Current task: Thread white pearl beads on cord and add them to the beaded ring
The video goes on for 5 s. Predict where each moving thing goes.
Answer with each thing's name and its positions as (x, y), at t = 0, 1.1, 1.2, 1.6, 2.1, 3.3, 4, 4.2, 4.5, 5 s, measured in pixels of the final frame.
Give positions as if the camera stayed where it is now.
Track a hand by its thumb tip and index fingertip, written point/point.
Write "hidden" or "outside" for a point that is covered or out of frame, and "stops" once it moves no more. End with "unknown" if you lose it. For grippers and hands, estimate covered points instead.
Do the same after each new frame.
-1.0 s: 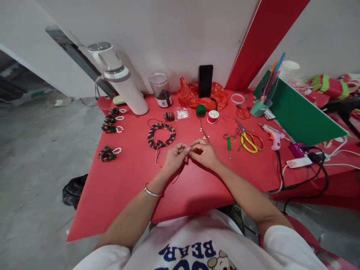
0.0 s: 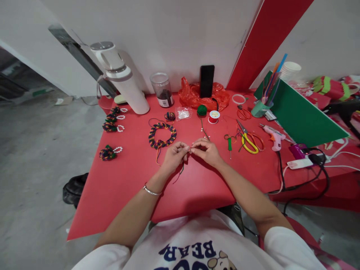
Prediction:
cord strung with white pearl beads: (188, 154) (189, 153) (189, 154) (183, 153) (180, 154) (192, 145) (193, 150) (195, 151) (195, 151) (190, 150)
left hand: (192, 146)/(188, 150) (191, 157)/(185, 158) (190, 162)/(183, 160) (186, 163)/(182, 161) (183, 164)/(183, 166) (190, 138)/(184, 147) (191, 149)/(194, 149) (192, 150)/(194, 147) (193, 150)/(193, 152) (192, 147)/(189, 150)
right hand: (191, 149)/(191, 150) (193, 147)/(190, 146) (192, 147)/(190, 147) (185, 148)/(183, 148) (178, 148)/(180, 148) (196, 142)/(193, 143) (192, 143)/(191, 145) (192, 143)/(192, 145) (194, 143)/(193, 140) (192, 147)/(192, 149)

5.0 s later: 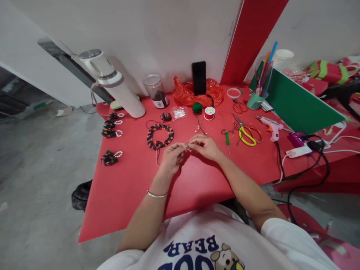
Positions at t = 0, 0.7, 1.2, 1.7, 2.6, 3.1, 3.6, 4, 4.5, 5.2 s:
right hand: (188, 145)/(189, 147) (192, 139)/(192, 142) (188, 144)/(188, 148) (189, 143)/(188, 146) (188, 148)/(184, 143) (188, 149)/(182, 143) (187, 146)/(186, 148) (193, 139)/(193, 142) (191, 140)/(190, 143) (188, 149)/(184, 148)

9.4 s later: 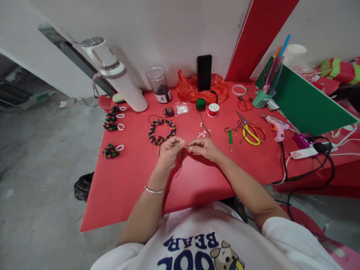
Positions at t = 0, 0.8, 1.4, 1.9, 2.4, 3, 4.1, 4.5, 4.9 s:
right hand: (187, 148)/(186, 150) (188, 144)/(189, 146) (188, 147)/(189, 149) (189, 145)/(191, 148) (189, 143)/(190, 146) (188, 146)/(186, 146) (188, 144)/(189, 146) (188, 142)/(190, 145) (188, 145)/(187, 142)

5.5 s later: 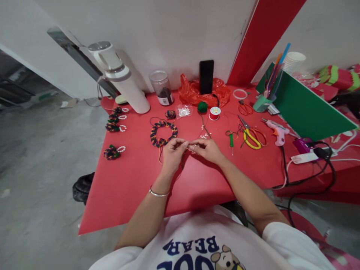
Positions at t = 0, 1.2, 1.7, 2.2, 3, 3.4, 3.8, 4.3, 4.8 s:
left hand: (189, 142)/(186, 143) (192, 147)/(190, 148) (188, 149)/(189, 151) (189, 147)/(189, 148) (194, 148)/(194, 148) (194, 146)/(194, 149) (194, 146)/(193, 147) (192, 146)/(192, 148) (193, 145)/(191, 150)

